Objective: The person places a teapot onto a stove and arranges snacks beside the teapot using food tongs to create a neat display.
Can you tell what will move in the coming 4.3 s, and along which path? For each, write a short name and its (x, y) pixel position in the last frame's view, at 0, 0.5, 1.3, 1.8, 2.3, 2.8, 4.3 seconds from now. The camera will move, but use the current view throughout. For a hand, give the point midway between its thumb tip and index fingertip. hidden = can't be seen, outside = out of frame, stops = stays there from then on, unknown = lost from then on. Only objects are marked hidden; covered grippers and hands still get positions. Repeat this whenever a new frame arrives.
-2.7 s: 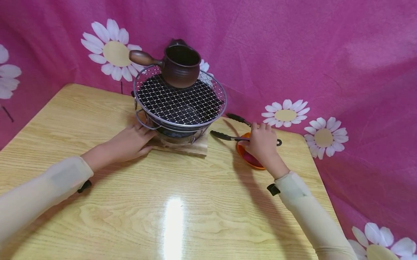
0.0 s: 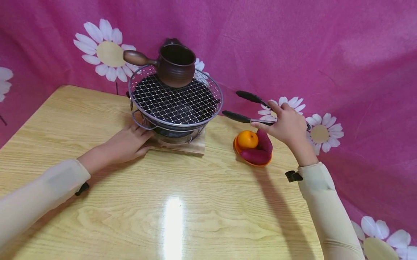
black-tipped metal tongs: (268, 116) (283, 118) (288, 120) (287, 123) (287, 129) (284, 131) (278, 133)
right hand: (260, 115) (277, 119) (279, 121) (279, 123) (279, 130) (277, 132) (272, 134)

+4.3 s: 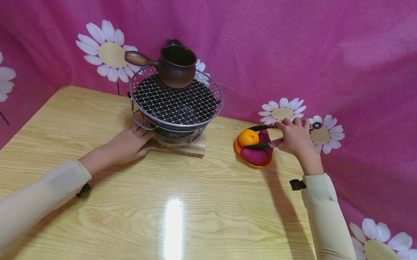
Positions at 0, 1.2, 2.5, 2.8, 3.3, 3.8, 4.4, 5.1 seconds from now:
black-tipped metal tongs: (279, 134) (279, 133) (276, 128) (274, 126) (271, 124) (271, 121) (272, 116) (273, 110)
orange: (248, 139) (247, 135) (243, 129) (241, 127) (237, 125) (237, 120) (238, 112) (238, 101)
right hand: (273, 135) (273, 132) (270, 128) (268, 126) (266, 124) (266, 122) (267, 115) (268, 110)

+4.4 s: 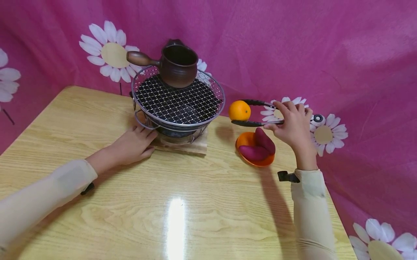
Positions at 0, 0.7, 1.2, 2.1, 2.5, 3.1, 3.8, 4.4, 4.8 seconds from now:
black-tipped metal tongs: (274, 115) (275, 109) (276, 101) (279, 93) (280, 86) (283, 80) (282, 80) (272, 82) (265, 84)
orange: (240, 111) (239, 101) (238, 88) (240, 76) (242, 67) (244, 58) (242, 59) (231, 64) (224, 68)
right hand: (269, 115) (270, 109) (271, 100) (274, 91) (275, 86) (280, 80) (280, 80) (268, 80) (261, 83)

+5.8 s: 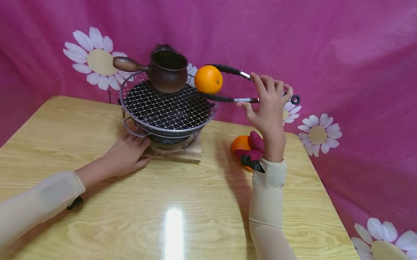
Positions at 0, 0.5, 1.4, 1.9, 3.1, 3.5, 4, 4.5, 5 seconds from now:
black-tipped metal tongs: (250, 89) (247, 90) (242, 92) (241, 92) (237, 94) (236, 94) (239, 94) (241, 96) (236, 96)
orange: (208, 80) (206, 82) (203, 84) (202, 85) (201, 85) (199, 84) (203, 84) (204, 88) (200, 86)
right hand: (244, 89) (242, 90) (237, 92) (236, 92) (234, 94) (233, 95) (236, 95) (238, 97) (233, 97)

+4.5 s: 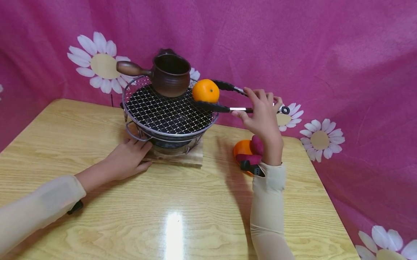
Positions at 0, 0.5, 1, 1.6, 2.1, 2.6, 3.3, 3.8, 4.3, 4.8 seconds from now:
black-tipped metal tongs: (243, 100) (238, 100) (237, 99) (242, 95) (257, 82) (274, 88) (293, 108) (295, 119) (300, 126) (296, 134)
right hand: (240, 101) (235, 101) (234, 100) (239, 96) (256, 84) (270, 90) (287, 109) (284, 121) (289, 129) (286, 136)

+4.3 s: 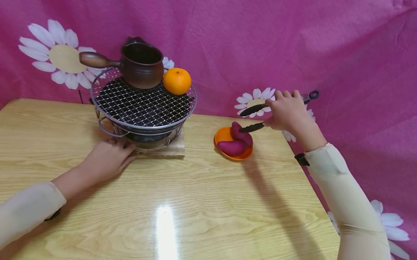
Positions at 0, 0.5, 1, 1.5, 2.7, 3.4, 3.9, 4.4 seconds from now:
black-tipped metal tongs: (275, 111) (272, 119) (271, 123) (269, 125) (269, 123) (265, 122) (261, 114) (258, 106)
purple sweet potato: (242, 134) (242, 134) (242, 134) (240, 134) (238, 134) (236, 132) (230, 126) (223, 116)
right hand: (265, 114) (263, 122) (263, 124) (262, 127) (261, 126) (258, 124) (255, 117) (253, 107)

